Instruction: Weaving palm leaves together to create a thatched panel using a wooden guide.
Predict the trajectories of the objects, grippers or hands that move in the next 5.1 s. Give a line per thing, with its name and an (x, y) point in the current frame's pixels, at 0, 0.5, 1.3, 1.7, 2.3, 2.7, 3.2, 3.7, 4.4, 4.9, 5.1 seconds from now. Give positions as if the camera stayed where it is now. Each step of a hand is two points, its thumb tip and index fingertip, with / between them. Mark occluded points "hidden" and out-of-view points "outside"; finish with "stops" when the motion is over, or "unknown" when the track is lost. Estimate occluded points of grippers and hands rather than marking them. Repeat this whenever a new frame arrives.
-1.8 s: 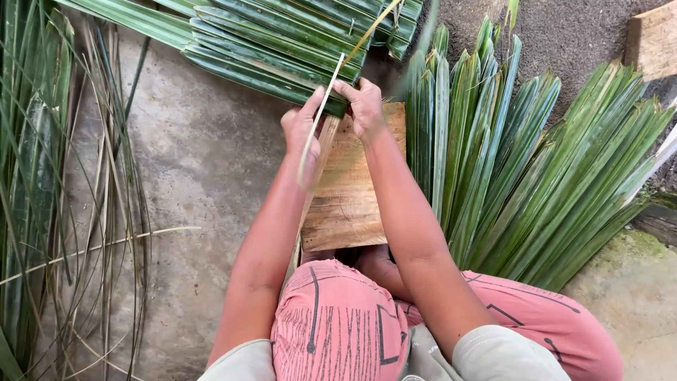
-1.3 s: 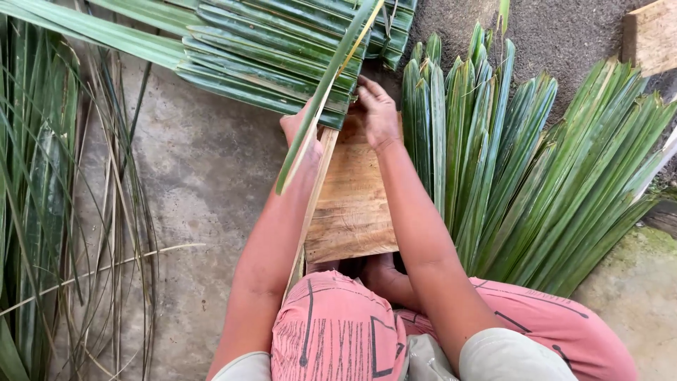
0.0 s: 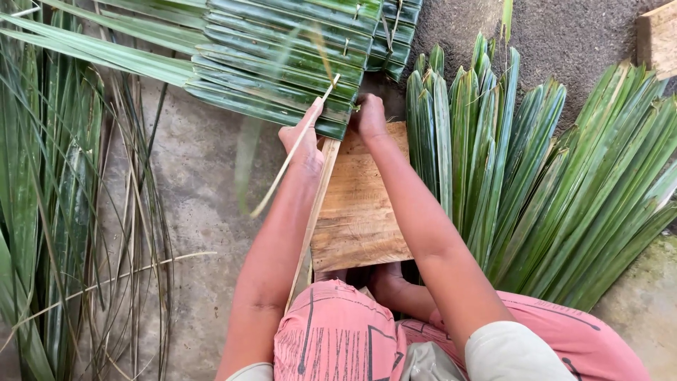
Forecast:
stitched palm thatch panel: (284, 58) (284, 64) (285, 67) (282, 75) (258, 78) (257, 75) (258, 71) (259, 62) (270, 53) (259, 70) (269, 70)
thin stitching strip: (291, 153) (320, 115) (318, 112) (324, 107) (343, 163) (290, 175) (347, 164) (298, 95) (300, 122) (320, 100) (325, 86)
long wooden slat: (317, 201) (317, 199) (317, 202) (315, 209) (304, 197) (298, 190) (286, 204) (282, 197) (295, 188) (294, 194) (305, 194)
left hand: (321, 94)/(301, 114) (325, 98)/(307, 112) (324, 100)/(302, 115) (323, 97)/(308, 116) (317, 108)/(310, 122) (316, 103)/(307, 121) (307, 111)/(304, 117) (295, 106)/(296, 103) (303, 104)/(301, 111) (320, 106)/(317, 116) (324, 104)/(322, 117)
right hand: (348, 107)/(348, 102) (343, 104)/(346, 108) (341, 99)/(345, 103) (341, 104)/(344, 106) (317, 121)/(320, 121) (291, 217)/(289, 211) outside (249, 85)/(246, 84) (272, 99)/(271, 95) (324, 139)/(308, 126) (319, 126)/(317, 123)

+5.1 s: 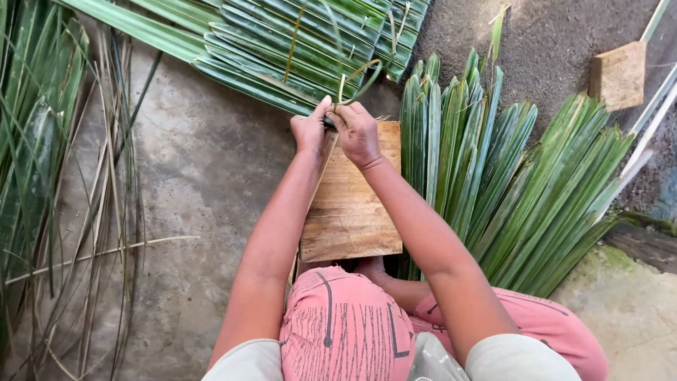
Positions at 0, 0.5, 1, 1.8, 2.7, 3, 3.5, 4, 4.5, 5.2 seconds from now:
stitched palm thatch panel: (296, 48) (314, 45) (321, 45) (332, 40) (372, 48) (357, 45) stops
thin stitching strip: (344, 74) (460, 68) (365, 94) (564, 64) hidden (387, 87) (385, 92) stops
long wooden slat: (320, 175) (325, 194) (329, 196) (333, 197) (349, 214) (348, 191) stops
long green palm leaf: hidden hidden hidden hidden hidden hidden (445, 113) (458, 127) (442, 125) (456, 151)
left hand: (331, 96)/(326, 108) (332, 97)/(332, 113) (341, 91)/(338, 115) (339, 97)/(337, 114) (362, 91)/(354, 114) (303, 112)/(293, 107) (279, 166)/(278, 158) (287, 172)/(290, 163) (287, 169)/(289, 161) (292, 173)/(296, 163)
right hand: (329, 114)/(327, 111) (326, 145)/(330, 122) (330, 150)/(337, 150) (343, 122)/(338, 118) (348, 149)/(340, 179) (364, 139)/(395, 102) (430, 151)/(435, 141) (429, 150)/(450, 148) (431, 151)/(446, 149) (482, 134)/(483, 126)

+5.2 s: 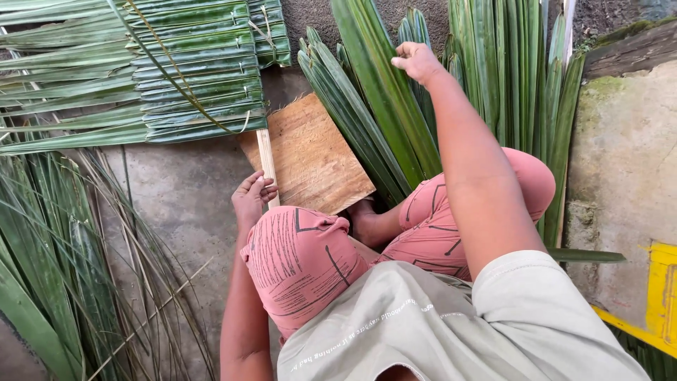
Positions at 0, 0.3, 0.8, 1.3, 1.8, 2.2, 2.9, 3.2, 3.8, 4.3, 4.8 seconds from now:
long green palm leaf: (389, 90) (358, 52) (349, 136) (320, 134) (323, 135) (321, 135) (325, 136) (325, 137) (332, 133) (335, 139) (330, 135)
left hand: (259, 180)/(262, 173) (270, 180)/(272, 172) (268, 158)/(267, 162) (216, 153)/(217, 162) (221, 147)/(222, 155) (222, 142)/(227, 152) (268, 137)/(268, 151) stops
right hand: (394, 62)/(393, 56) (382, 48)/(374, 41) (303, 145)/(300, 139) (294, 144)/(295, 135) (293, 141)/(293, 133) (292, 139)/(294, 132) (292, 140)/(296, 132) (294, 140)/(297, 131) (294, 130)/(303, 114) (296, 143)/(301, 136) (281, 136)/(292, 135)

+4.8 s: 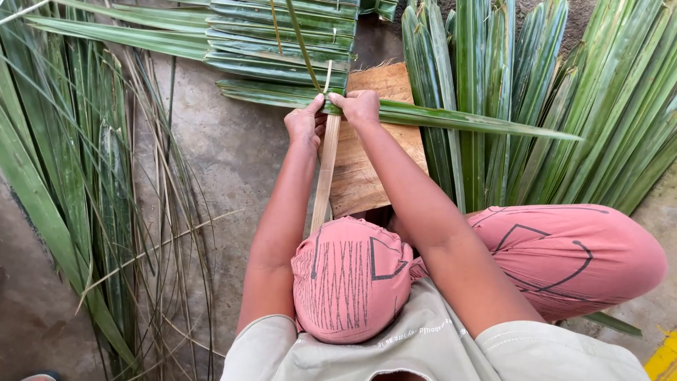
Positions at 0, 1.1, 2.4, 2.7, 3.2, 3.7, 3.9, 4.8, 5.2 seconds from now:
long green palm leaf: (386, 111) (242, 75) (260, 80) (260, 83) (256, 83) (258, 87) (260, 87) (261, 73) (260, 71)
left hand: (320, 92)/(311, 106) (283, 85)/(289, 93) (326, 63)/(321, 83) (324, 64)/(320, 83) (321, 73)/(318, 87) (319, 74)/(317, 92) (320, 76)/(317, 92) (326, 58)/(317, 81) (327, 63)/(318, 87)
right hand: (332, 98)/(343, 98) (330, 80)/(334, 83) (343, 75)/(343, 73) (351, 86)/(353, 81) (353, 71)/(354, 71) (352, 78)/(361, 77) (347, 99)/(345, 102) (350, 86)/(348, 88) (350, 77)/(348, 79)

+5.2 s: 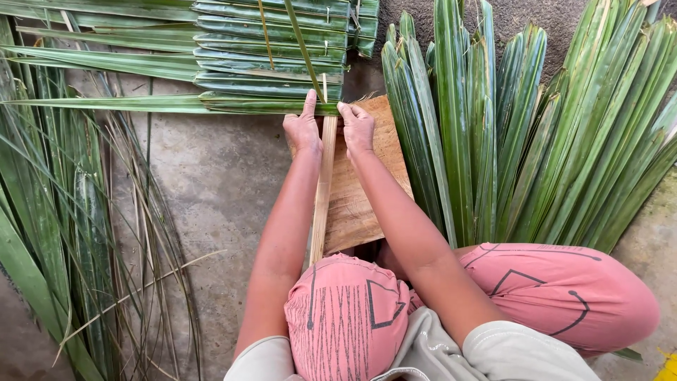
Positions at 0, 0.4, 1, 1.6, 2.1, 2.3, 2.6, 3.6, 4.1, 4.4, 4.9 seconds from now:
long green palm leaf: hidden hidden hidden (451, 86) (461, 111) (493, 112) (504, 87) (385, 134) (393, 132) (387, 130) (387, 130)
left hand: (315, 89)/(308, 112) (315, 82)/(304, 102) (297, 87)/(286, 98) (276, 88)/(276, 105) (270, 131)/(272, 133) (270, 144)/(270, 141) (299, 151)/(296, 143) (268, 112)/(267, 122) (275, 115)/(273, 123) (291, 116)/(287, 129) (318, 117)/(312, 128)
right hand: (338, 103)/(336, 104) (327, 93)/(330, 91) (346, 82)/(349, 79) (441, 123)/(464, 112) (465, 104)/(479, 91) (500, 72)/(522, 50) (525, 45)/(535, 24) (344, 134)/(349, 122) (344, 128)/(346, 116) stops

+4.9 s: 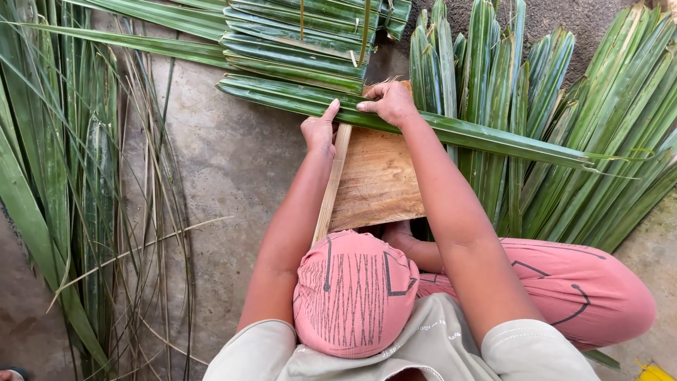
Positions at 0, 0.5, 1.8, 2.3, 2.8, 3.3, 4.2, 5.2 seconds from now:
long green palm leaf: (402, 121) (406, 121) (412, 121) (390, 129) (380, 133) (300, 108) (251, 119) (249, 121)
left hand: (336, 97)/(328, 109) (336, 97)/(328, 111) (335, 94)/(329, 104) (340, 102)/(324, 122) (311, 117)/(352, 139) (223, 134)/(260, 95) (309, 101)/(300, 108) (308, 99)/(303, 115)
right hand: (359, 110)/(363, 101) (361, 104)/(374, 89) (343, 107)/(360, 105) (341, 99)/(348, 96) (338, 106)/(345, 103) (335, 108)/(343, 101) (344, 116)/(351, 105) (332, 104)/(345, 93)

